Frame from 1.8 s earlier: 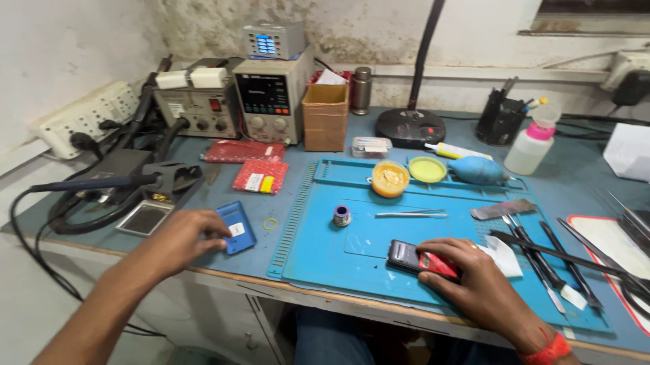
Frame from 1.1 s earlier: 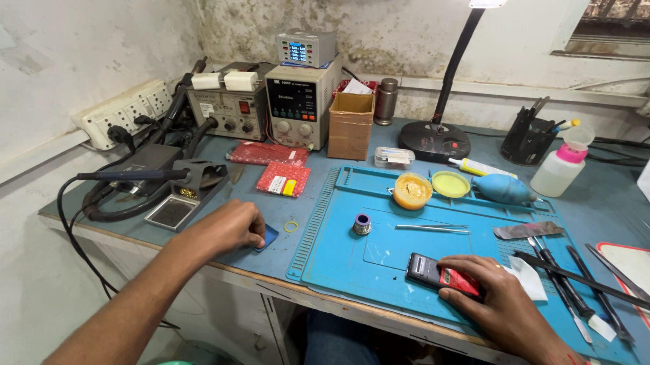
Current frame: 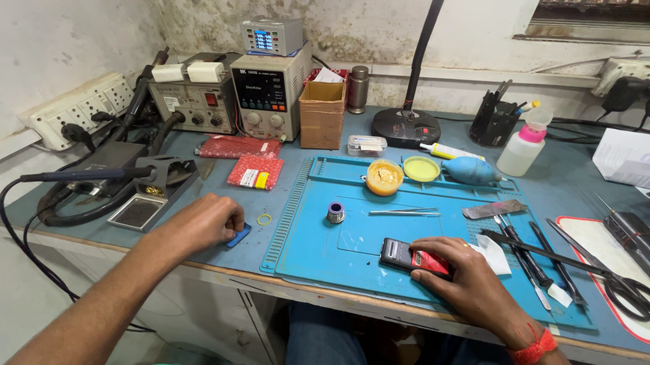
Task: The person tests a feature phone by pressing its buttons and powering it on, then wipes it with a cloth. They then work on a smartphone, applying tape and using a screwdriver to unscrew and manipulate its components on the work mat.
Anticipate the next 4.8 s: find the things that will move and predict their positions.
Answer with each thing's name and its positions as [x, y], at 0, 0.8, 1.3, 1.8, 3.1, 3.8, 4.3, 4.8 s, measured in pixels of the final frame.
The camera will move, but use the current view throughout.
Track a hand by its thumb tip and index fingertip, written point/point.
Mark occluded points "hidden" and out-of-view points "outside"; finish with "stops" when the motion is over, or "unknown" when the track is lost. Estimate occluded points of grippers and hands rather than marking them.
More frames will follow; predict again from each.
blue phone back cover: [237, 234] [231, 218] [231, 218] [229, 222] [216, 221] stops
white wiping cloth: [493, 254] [493, 254] [493, 254] [493, 254] [479, 252] [474, 257] stops
black cleaning brush: [523, 245] [523, 245] [523, 245] [523, 245] hidden [540, 219] [550, 227] [549, 217]
slim metal scalpel: [523, 264] [523, 264] [523, 264] [523, 264] [523, 264] [523, 264] [523, 264] [507, 244]
left hand: [229, 234]/[236, 228] [335, 256]/[342, 248] [254, 223]/[255, 216] [226, 225]/[220, 218] [371, 264]/[375, 249] [363, 261]/[367, 250] [356, 263]/[362, 253] [354, 261]/[361, 254]
right hand: [414, 277]/[411, 244] [410, 275]/[406, 243] [404, 271]/[401, 242] [403, 270]/[397, 238] [483, 259]/[486, 233] [524, 238]/[542, 229] [549, 255]/[560, 244] [507, 258]/[521, 260]

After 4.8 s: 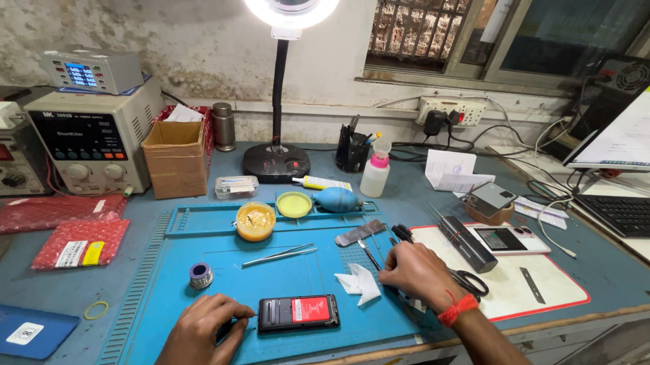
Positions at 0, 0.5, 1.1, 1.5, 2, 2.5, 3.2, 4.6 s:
round tub of orange flux paste: [255, 221] [255, 221] [255, 221] [257, 219] [256, 220] [256, 222] [247, 214] [159, 268]
yellow tub lid with blue label: [294, 205] [294, 205] [290, 204] [274, 173] [256, 214] [257, 218] [246, 204] [153, 255]
slim metal scalpel: [380, 269] [408, 265] hidden hidden hidden hidden hidden hidden
left hand: [241, 324]/[249, 313] [248, 319]/[253, 305] [258, 256]/[240, 180] [263, 241]/[244, 182] [263, 242]/[238, 176] [262, 244]/[245, 183] [260, 226]/[253, 198] [147, 260]/[151, 255]
right hand: [384, 277]/[394, 276] [404, 267]/[421, 264] [294, 225]/[284, 179] [266, 192]/[268, 160] [260, 240]/[258, 202] [265, 247]/[254, 202] [257, 248]/[245, 194] [190, 290]/[167, 231]

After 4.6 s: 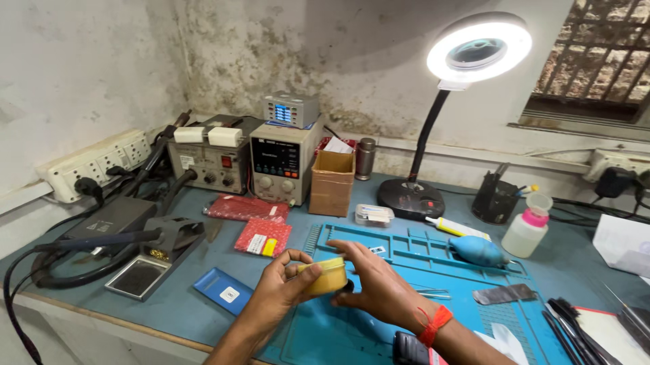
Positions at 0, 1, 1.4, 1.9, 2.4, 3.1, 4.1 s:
black phone with red battery: [416, 352] hidden hidden hidden hidden hidden [437, 351]
round tub of orange flux paste: [325, 278] [189, 106] [204, 107] [211, 122] [208, 122] [199, 120] [199, 120]
yellow tub lid with blue label: [322, 266] [189, 101] [203, 104] [210, 118] [207, 118] [199, 115] [199, 115]
small purple solder wire spool: [347, 287] [235, 113] [232, 110] hidden hidden hidden hidden
left hand: [313, 267]/[311, 263] [200, 113]/[187, 97] [213, 112]/[198, 101] [215, 127]/[203, 118] [211, 125]/[200, 114] [272, 195]/[272, 176] outside/[410, 323]
right hand: [338, 303]/[329, 247] [231, 118]/[236, 108] [235, 111]/[236, 107] [222, 118]/[237, 114] [241, 124]/[246, 121] [308, 190]/[317, 183] outside/[467, 335]

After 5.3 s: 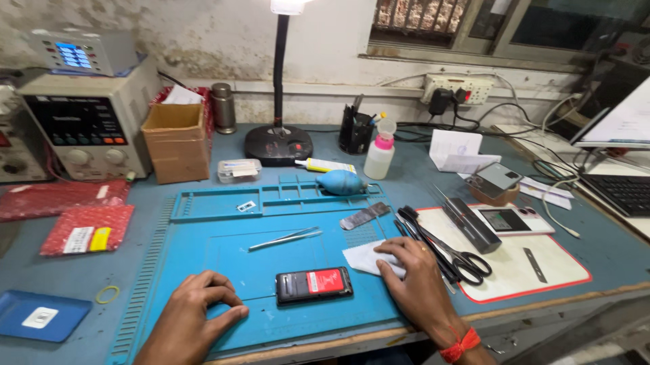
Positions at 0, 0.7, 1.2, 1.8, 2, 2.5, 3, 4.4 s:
black precision screwdriver: hidden hidden [455, 259] [359, 219] [341, 214] [333, 226] [335, 225] [337, 206]
left hand: [248, 312]/[239, 303] [249, 311]/[246, 302] [251, 312]/[247, 306] [279, 274]/[271, 270] [296, 271]/[288, 249] [296, 275]/[291, 242] [310, 274]/[311, 236] [312, 255]/[308, 228]
right hand: [380, 264]/[379, 253] [432, 256]/[436, 249] [444, 246]/[455, 248] [367, 212]/[364, 213] [338, 214]/[342, 206] [338, 226]/[340, 197] [337, 228]/[334, 201] [340, 209]/[338, 186]

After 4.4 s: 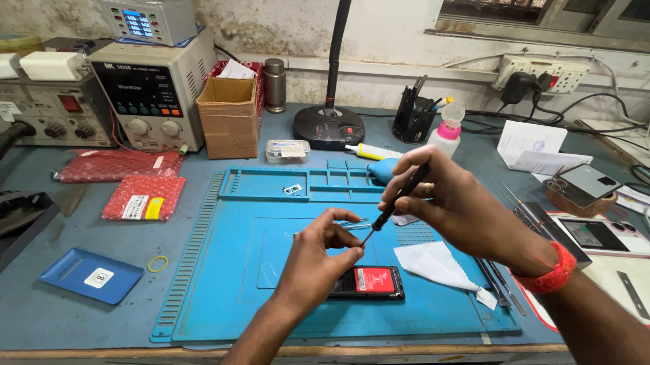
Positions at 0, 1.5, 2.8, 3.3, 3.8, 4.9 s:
black precision screwdriver: [397, 201] [381, 223] [403, 209] [408, 201] [385, 223] [378, 221]
left hand: [361, 252]/[358, 221] [348, 276]/[363, 235] [357, 254]/[353, 255] [358, 246]/[353, 222] [356, 273]/[366, 237] [296, 263]/[298, 252]
right hand: [400, 205]/[400, 177] [378, 227]/[376, 203] [407, 212]/[407, 182] [414, 204]/[419, 173] [383, 229]/[382, 202] [381, 222]/[391, 204]

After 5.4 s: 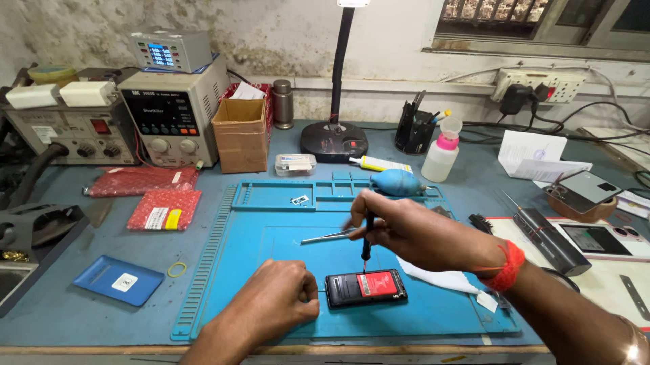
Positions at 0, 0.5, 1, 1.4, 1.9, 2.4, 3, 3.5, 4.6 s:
black precision screwdriver: [368, 235] [374, 228] [374, 233] [373, 233] [374, 230] [387, 228] [401, 241] [392, 264] [380, 271]
left hand: [313, 305]/[307, 301] [355, 285]/[354, 273] [355, 285]/[356, 271] [362, 287]/[360, 265] [362, 282]/[357, 254] [360, 276]/[352, 248] [371, 294]/[365, 263] [357, 315]/[370, 274] [286, 305]/[278, 302]
right hand: [363, 238]/[357, 223] [373, 230]/[387, 212] [365, 231]/[369, 218] [369, 232]/[375, 215] [364, 234]/[375, 210] [385, 227]/[398, 207] [397, 246]/[405, 223] [391, 273]/[394, 251] [369, 275]/[371, 258]

